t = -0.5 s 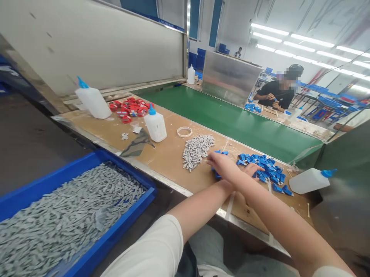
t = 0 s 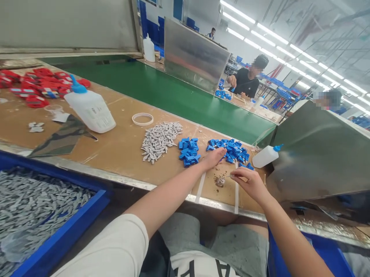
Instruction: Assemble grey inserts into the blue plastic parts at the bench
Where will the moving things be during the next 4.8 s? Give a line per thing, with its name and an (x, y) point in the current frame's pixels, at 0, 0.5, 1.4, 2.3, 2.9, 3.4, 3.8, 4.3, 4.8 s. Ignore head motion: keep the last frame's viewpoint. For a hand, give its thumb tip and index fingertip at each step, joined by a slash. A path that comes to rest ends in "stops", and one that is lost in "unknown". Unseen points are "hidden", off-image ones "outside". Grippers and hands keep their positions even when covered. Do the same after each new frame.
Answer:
small grey insert: (232, 175) (225, 177) (229, 162) (228, 163) (227, 164) (225, 165) hidden hidden hidden
blue plastic part: hidden hidden (222, 162) (223, 162) (224, 163) (223, 163) (245, 168) hidden hidden
handful of blue plastic parts: hidden hidden hidden hidden hidden hidden hidden (193, 152) (188, 176)
left hand: (226, 149)/(224, 158) (229, 152)/(223, 157) (227, 148)/(221, 165) (227, 149)/(220, 163) (223, 155)/(217, 164) (223, 154)/(217, 165) (226, 158)/(221, 153) (200, 165)/(198, 156) (186, 181)/(188, 171)
right hand: (232, 177)/(230, 177) (230, 179)/(225, 180) (233, 165)/(231, 164) (229, 165)/(227, 168) (227, 165)/(229, 173) (225, 165)/(226, 171) (246, 163)/(246, 172) (215, 153)/(214, 160) (156, 162)/(150, 162)

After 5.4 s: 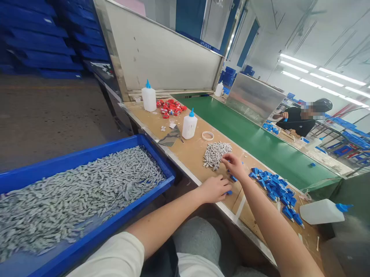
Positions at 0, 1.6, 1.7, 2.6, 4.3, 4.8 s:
handful of blue plastic parts: (229, 192) (262, 195) (263, 195) (261, 183) (257, 180) (260, 183)
small grey insert: hidden (283, 201) (283, 200) (278, 195) hidden hidden
left hand: (225, 194)/(227, 190) (275, 192)/(271, 192) (276, 193)/(272, 194) (269, 176)/(269, 180) (261, 167)/(261, 171) (265, 172)/(268, 173)
right hand: (221, 159)/(221, 159) (285, 202)/(280, 200) unknown

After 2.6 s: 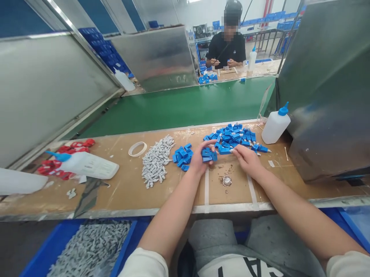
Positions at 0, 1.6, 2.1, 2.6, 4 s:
handful of blue plastic parts: (209, 155) (209, 152) (213, 152) (213, 157) (222, 159)
small grey insert: hidden hidden hidden (192, 153) (233, 149)
left hand: (210, 142)/(216, 143) (202, 137)/(207, 139) (208, 140)/(214, 135) (205, 138)/(211, 141) (223, 144)/(226, 148)
right hand: (232, 153)/(233, 158) (219, 143)/(227, 147) (162, 180)/(164, 179) (187, 158)/(190, 151) (235, 151)/(235, 149)

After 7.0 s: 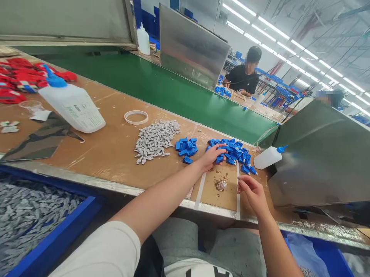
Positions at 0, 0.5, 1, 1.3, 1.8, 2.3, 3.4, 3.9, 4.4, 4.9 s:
small grey insert: (239, 178) (225, 183) (237, 162) (232, 160) (230, 163) (233, 162) hidden hidden hidden hidden
small grey insert: hidden hidden hidden hidden hidden hidden (213, 156) (223, 185) (236, 161) (233, 162)
left hand: (229, 150)/(226, 146) (232, 153)/(228, 152) (231, 153)/(225, 163) (230, 154)/(224, 164) (225, 157)/(221, 164) (228, 150)/(225, 160) (227, 156)/(228, 149) (231, 157)/(229, 153) (228, 150)/(224, 163) (230, 154)/(224, 165)
right hand: (239, 181)/(238, 179) (229, 184)/(223, 184) (241, 162)/(236, 161) (235, 162)/(230, 160) (231, 165)/(230, 171) (234, 161)/(233, 166) (213, 158)/(213, 156) (232, 185)/(222, 188) (240, 164)/(238, 162) (233, 164)/(231, 164)

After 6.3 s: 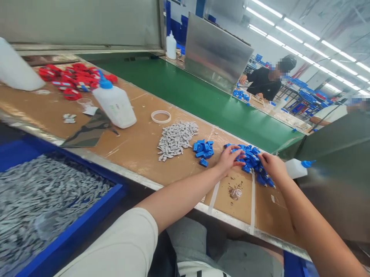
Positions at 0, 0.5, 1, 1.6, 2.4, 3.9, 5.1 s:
small grey insert: hidden hidden hidden (243, 192) (254, 171) hidden hidden
blue plastic part: hidden hidden hidden hidden (249, 169) (262, 174) hidden
right hand: (259, 155)/(264, 163) (185, 153)/(186, 153) (209, 152)/(208, 147) (245, 193)/(245, 194) (255, 170)/(253, 172) (263, 173)/(258, 178) (180, 156)/(177, 151)

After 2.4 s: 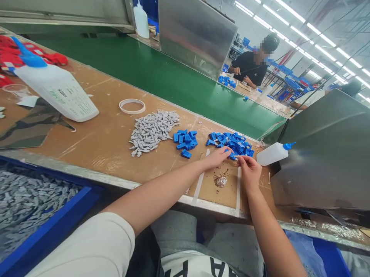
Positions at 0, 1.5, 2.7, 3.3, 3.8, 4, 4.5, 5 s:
blue plastic part: (233, 156) (246, 160) hidden hidden hidden hidden hidden hidden
handful of blue plastic parts: hidden hidden hidden (180, 165) (206, 139) (216, 139) (216, 142) (225, 149)
small grey insert: hidden hidden hidden hidden (237, 159) (233, 166) (230, 172) (224, 178)
left hand: (231, 151)/(232, 154) (218, 148)/(216, 147) (193, 161)/(194, 147) (188, 166)/(186, 164) (206, 126)/(208, 132) (217, 122)/(218, 133) (214, 125)/(219, 137) (228, 139)/(228, 147)
right hand: (238, 157)/(237, 159) (246, 159)/(243, 165) (156, 151)/(152, 144) (176, 136)/(179, 137) (237, 160)/(234, 157) (233, 167)/(229, 165) (232, 174)/(229, 174) (231, 182)/(224, 184)

